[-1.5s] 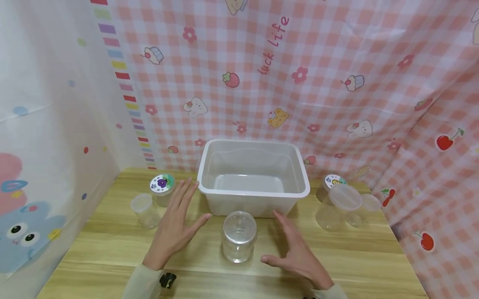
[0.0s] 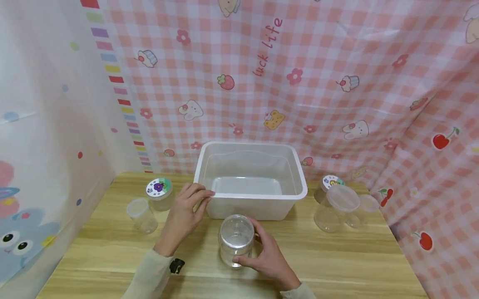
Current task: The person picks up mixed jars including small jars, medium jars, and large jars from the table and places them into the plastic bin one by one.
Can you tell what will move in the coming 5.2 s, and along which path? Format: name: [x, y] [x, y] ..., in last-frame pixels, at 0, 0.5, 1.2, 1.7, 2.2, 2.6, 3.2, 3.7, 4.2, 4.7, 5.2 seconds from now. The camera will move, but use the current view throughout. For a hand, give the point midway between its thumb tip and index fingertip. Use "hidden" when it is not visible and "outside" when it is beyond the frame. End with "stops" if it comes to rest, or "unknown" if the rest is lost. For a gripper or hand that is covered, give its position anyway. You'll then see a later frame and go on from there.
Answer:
wide clear jar with clear lid: [237, 240] [237, 242] [241, 238] [247, 230] [264, 212] [278, 192] [284, 168] [275, 165] [267, 173] [234, 179] [234, 179]
right hand: [238, 233] [238, 235] [242, 232] [250, 226] [265, 210] [279, 192] [282, 167] [274, 165] [266, 171] [263, 173] [273, 166]

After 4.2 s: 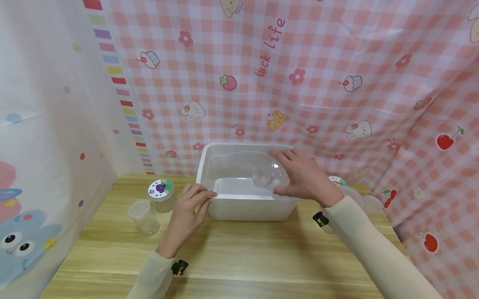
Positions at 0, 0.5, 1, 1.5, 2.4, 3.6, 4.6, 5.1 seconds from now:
wide clear jar with clear lid: [269, 174] [236, 180] stops
tall jar with wide frosted lid: [353, 197] [353, 197] [353, 197] [353, 197] [353, 197] [339, 209] stops
right hand: [268, 171] [266, 174] [276, 167] [289, 164] [325, 171] [344, 191] [338, 196] [339, 196]

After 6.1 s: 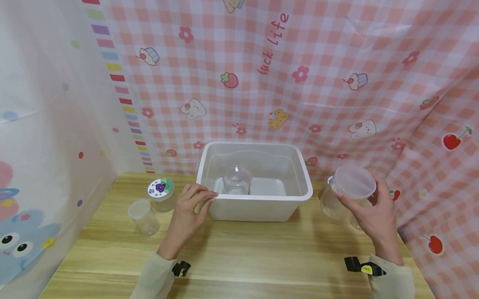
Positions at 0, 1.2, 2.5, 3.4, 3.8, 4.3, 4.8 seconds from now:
tall jar with wide frosted lid: [347, 192] [314, 167] [277, 180] stops
right hand: [344, 180] [309, 161] [262, 173] [286, 167] [302, 167] [326, 170] [351, 178]

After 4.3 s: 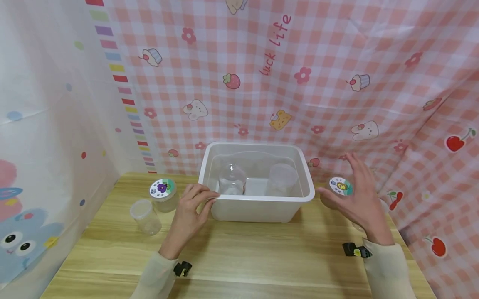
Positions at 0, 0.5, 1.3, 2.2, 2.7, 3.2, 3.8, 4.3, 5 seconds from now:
small jar with frosted lid: [374, 211] [374, 211] [374, 211] [369, 214] [368, 214] [359, 215] [352, 210] [348, 200] [337, 186]
right hand: [328, 171] [354, 179] [374, 193] [369, 201] [369, 201] [357, 203] [352, 196] [347, 188] [335, 175]

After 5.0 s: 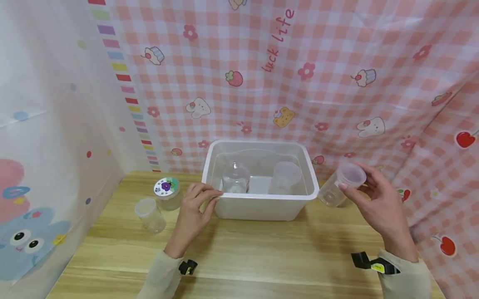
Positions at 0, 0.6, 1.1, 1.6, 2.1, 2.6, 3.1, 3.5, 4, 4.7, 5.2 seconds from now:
small jar with frosted lid: [342, 184] [311, 172] [285, 166] [267, 190] stops
right hand: [340, 173] [307, 160] [281, 155] [276, 157] [296, 157] [312, 161] [328, 165] [333, 171] [339, 176] [338, 181] [338, 183]

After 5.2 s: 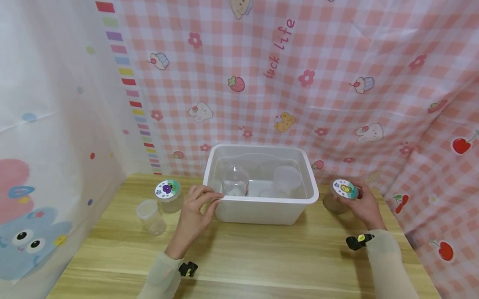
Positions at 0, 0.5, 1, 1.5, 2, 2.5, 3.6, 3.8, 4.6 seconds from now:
jar with yellow cartoon label on lid: [341, 195] [337, 192] [339, 187] [341, 180] [341, 172] [335, 165] [306, 150] [300, 150] [276, 150]
right hand: [337, 187] [336, 184] [337, 181] [339, 174] [342, 167] [336, 159] [305, 144] [298, 143] [274, 143]

